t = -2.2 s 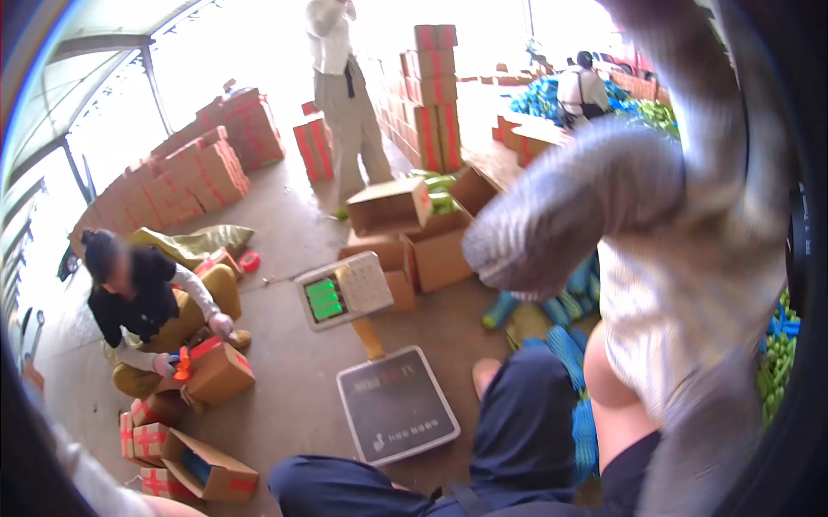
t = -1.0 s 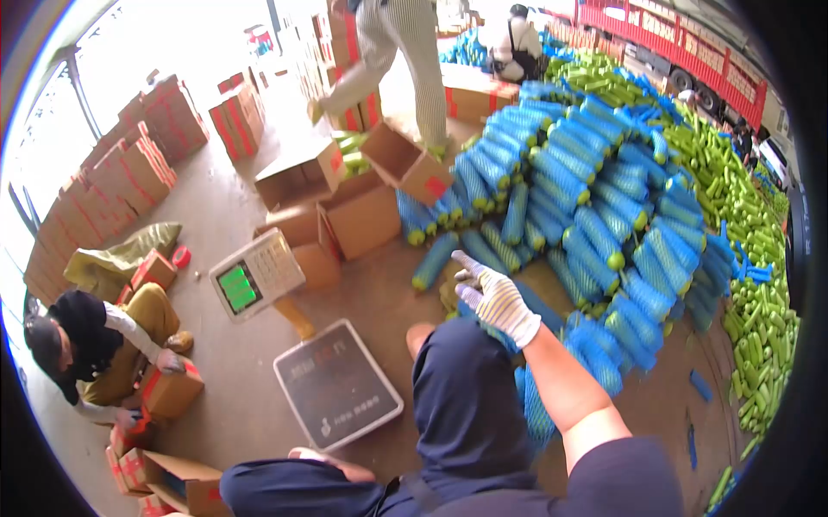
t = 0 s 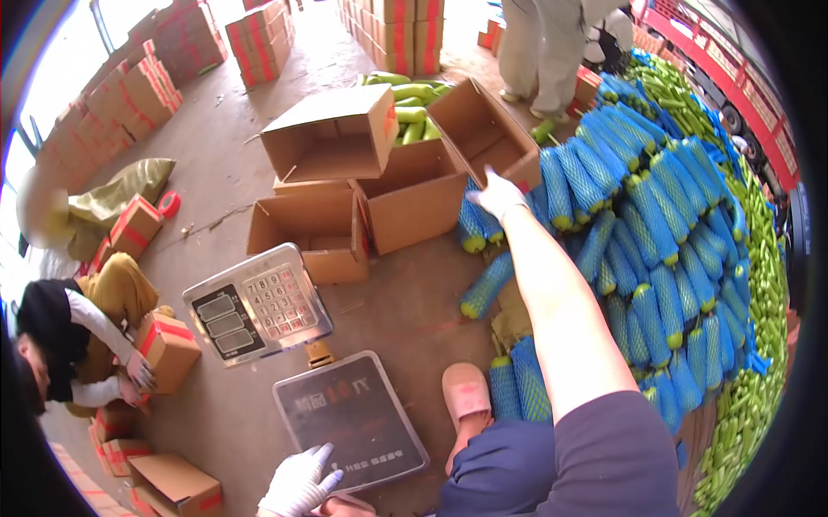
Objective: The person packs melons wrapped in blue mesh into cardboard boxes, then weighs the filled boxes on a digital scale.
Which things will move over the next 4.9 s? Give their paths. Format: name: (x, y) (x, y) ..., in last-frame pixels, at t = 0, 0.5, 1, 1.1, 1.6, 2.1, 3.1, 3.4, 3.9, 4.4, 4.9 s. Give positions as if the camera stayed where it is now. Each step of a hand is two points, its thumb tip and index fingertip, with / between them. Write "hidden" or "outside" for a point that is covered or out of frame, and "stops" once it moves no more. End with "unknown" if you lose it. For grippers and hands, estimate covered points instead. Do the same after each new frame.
open cardboard box: (483, 133) (556, 244) (334, 514) outside (419, 511) (481, 495) stops
melon in blue mesh: hidden hidden hidden hidden (713, 354) (713, 354) (713, 354) (713, 354) (712, 352) (704, 379) outside
left hand: (345, 476)/(329, 448) (305, 478)/(282, 443) (341, 511)/(340, 490) (334, 511)/(337, 501) (331, 513)/(336, 489) outside/(357, 494) (364, 505)/(359, 476) (344, 495)/(343, 467) outside/(324, 492) (674, 492)/(643, 444) outside/(397, 505)
right hand: (470, 193)/(489, 169) (664, 317)/(638, 321) (428, 482)/(419, 462) (500, 435)/(478, 423) (579, 450)/(606, 431) (589, 401)/(593, 387) (690, 376)/(703, 369) (700, 381)/(699, 384) (709, 372)/(705, 371) (710, 426)/(701, 407) (703, 368)/(708, 369)

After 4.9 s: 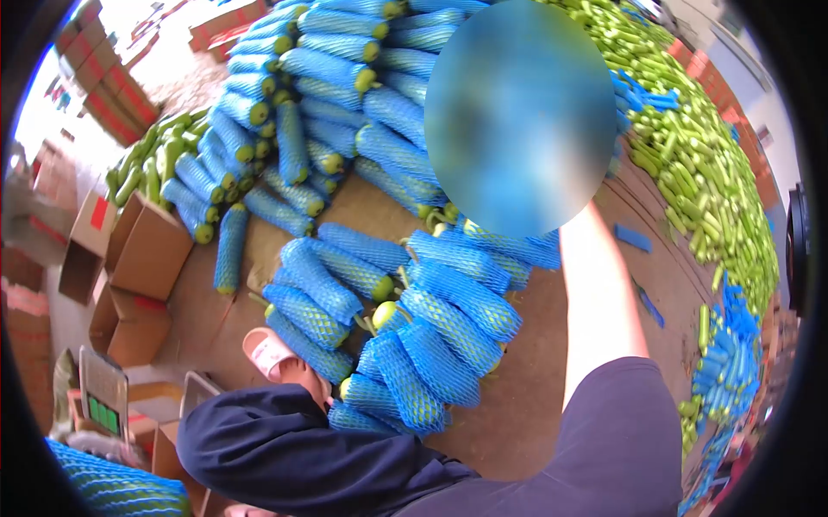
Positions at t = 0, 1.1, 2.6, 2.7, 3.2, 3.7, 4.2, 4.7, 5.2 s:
open cardboard box: (172, 465) (172, 465) (172, 465) (172, 465) (182, 489) (193, 486) (198, 490) stops
melon in blue mesh: (116, 485) (191, 477) (213, 491) stops
melon in blue mesh: hidden (513, 175) outside outside (188, 467) (197, 463) (195, 471) (180, 478) (201, 476)
left hand: (101, 469)/(88, 446) (206, 501)/(177, 461) outside/(190, 514) outside/(178, 511) (216, 471)/(180, 441) (220, 474)/(190, 445) (216, 483)/(182, 456) (201, 492)/(165, 463) (218, 480)/(194, 455)
right hand: (526, 144)/(545, 139) (555, 195)/(523, 190) (163, 502)/(153, 488) (138, 484)/(128, 468) (207, 484)/(219, 466) (219, 475)/(231, 468) (219, 477)/(228, 470) (216, 477)/(226, 469) (215, 486)/(226, 480)

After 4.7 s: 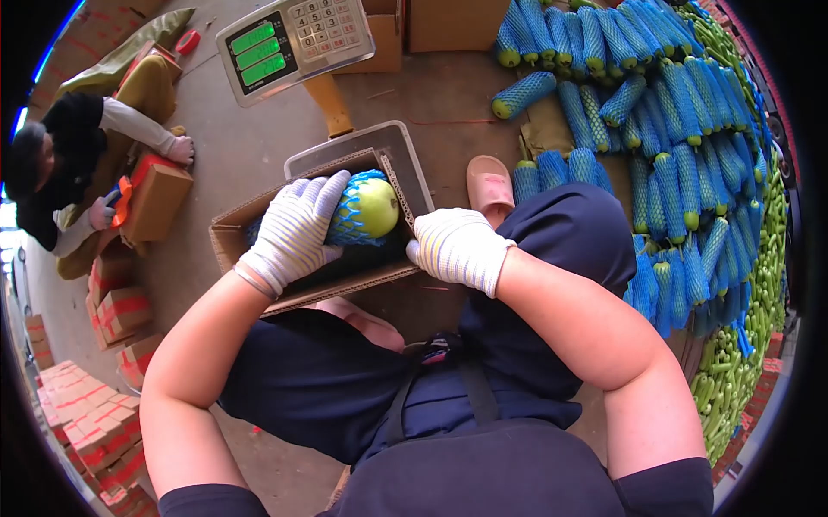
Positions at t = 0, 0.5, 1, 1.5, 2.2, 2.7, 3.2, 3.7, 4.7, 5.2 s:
open cardboard box: (314, 233) (304, 238) (302, 235) (328, 222) (314, 219) stops
melon in blue mesh: (352, 209) (326, 223) (331, 222) stops
melon in blue mesh: hidden hidden hidden (696, 272) (696, 272) (695, 263) (714, 290) (543, 254) (362, 297) (249, 360)
melon in blue mesh: hidden hidden hidden (679, 287) (679, 287) (679, 287) (679, 287) (675, 285) (630, 297) (630, 297)
left hand: (333, 245)/(346, 174) (336, 243)/(341, 195) (289, 238)/(281, 227) (331, 259)/(326, 250) (513, 251)/(512, 226) (509, 246)/(504, 208) (710, 282)/(681, 265) (618, 253)/(536, 141) (441, 268)/(404, 189) (260, 335)/(258, 241)
right hand: (412, 249)/(429, 249) (397, 258)/(415, 261) (388, 255)/(412, 257) (639, 213)/(647, 198) (670, 222)/(699, 223) (684, 282)/(703, 269) (719, 326)/(695, 278) (668, 306)/(687, 305) (677, 305)/(678, 306) (653, 314)/(667, 309)

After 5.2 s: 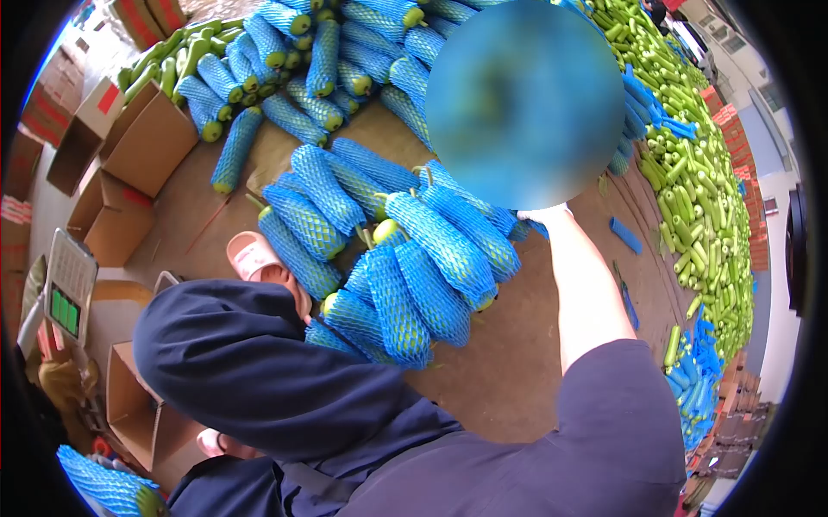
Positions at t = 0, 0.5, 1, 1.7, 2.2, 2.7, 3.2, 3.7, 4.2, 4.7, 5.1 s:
open cardboard box: (145, 411) (145, 411) (145, 411) (145, 411) (145, 411) (145, 411) (145, 411) (142, 404) (152, 396) (144, 402) (183, 487)
melon in blue mesh: (110, 485) (87, 457) (101, 468) (86, 418) (100, 403) (128, 403) stops
melon in blue mesh: hidden (197, 205) (134, 423) (178, 405) (178, 405) (178, 405) (178, 405) (178, 405) (178, 405) (178, 405) hidden
right hand: (518, 217)/(537, 194) (253, 284)/(257, 201) (127, 437)/(138, 410) (94, 393)/(90, 376) (99, 368)/(82, 343) (101, 383)/(77, 364) (119, 392)/(100, 373) (135, 400)/(123, 384) (158, 403)/(148, 384) (152, 409)/(139, 387) (134, 414)/(111, 400)

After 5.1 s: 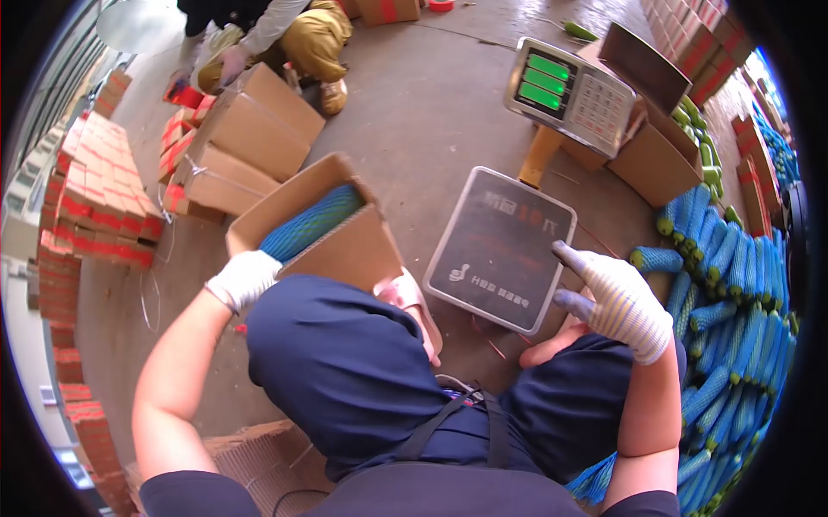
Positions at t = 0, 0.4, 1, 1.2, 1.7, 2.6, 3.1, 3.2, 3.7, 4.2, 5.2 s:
open cardboard box: (317, 233) (244, 322) (213, 279) (189, 255) (205, 239) (205, 239) (205, 239) (205, 239) (205, 239) (205, 239) hidden
open cardboard box: (643, 67) (643, 67) (643, 67) (643, 67) (643, 67) (643, 67) (643, 67) (643, 67) (692, 88) (645, 214) (539, 250)
left hand: (289, 289)/(271, 285) (268, 349)/(261, 337) (261, 304)/(251, 299) (234, 276)/(216, 263) (188, 207)/(177, 179) (532, 277)/(541, 233) (553, 265)/(554, 229) (548, 249)/(549, 217) (557, 237)/(561, 203) (558, 218)/(546, 135) (480, 265)/(495, 260)
right hand: (562, 300)/(562, 247) (551, 303)/(547, 265) (566, 294)/(568, 264) (554, 295)/(554, 261) (538, 289)/(543, 248) (627, 383)/(626, 379) (674, 140)/(685, 127) (663, 117)/(673, 106) (733, 105)/(739, 117) (718, 276)/(714, 291) (607, 458)/(623, 458)

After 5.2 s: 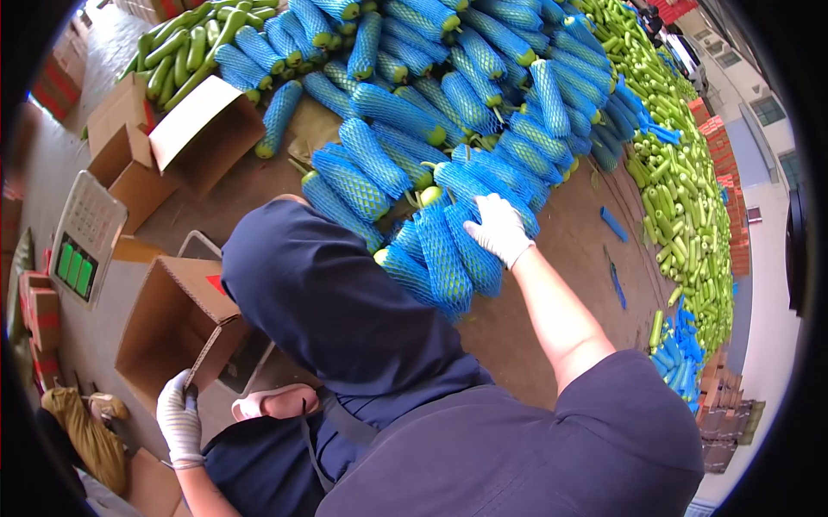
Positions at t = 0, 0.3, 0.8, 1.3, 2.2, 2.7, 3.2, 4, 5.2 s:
melon in blue mesh: (476, 194) (471, 194) (437, 172) (404, 147) (404, 147) hidden hidden hidden hidden
melon in blue mesh: hidden hidden (493, 226) (480, 208) (453, 148) (394, 139) stops
melon in blue mesh: (442, 258) (442, 258) (442, 258) (442, 258) (442, 258) (442, 258) (449, 239) (361, 174) (361, 174)
left hand: (191, 389)/(187, 375) (195, 391)/(188, 372) (190, 401)/(169, 366) (182, 410)/(158, 377) (181, 415)/(158, 387) (185, 420)/(164, 395) (203, 412)/(183, 382) (205, 418)/(180, 392) (192, 410)/(164, 381)
right hand: (465, 228)/(478, 201) (478, 230)/(493, 186) (439, 167)/(435, 166) (459, 216)/(477, 207) (455, 132)/(464, 112) (424, 188)/(437, 156) (427, 229)/(433, 194) (392, 152)/(395, 141) (473, 237)/(499, 203)

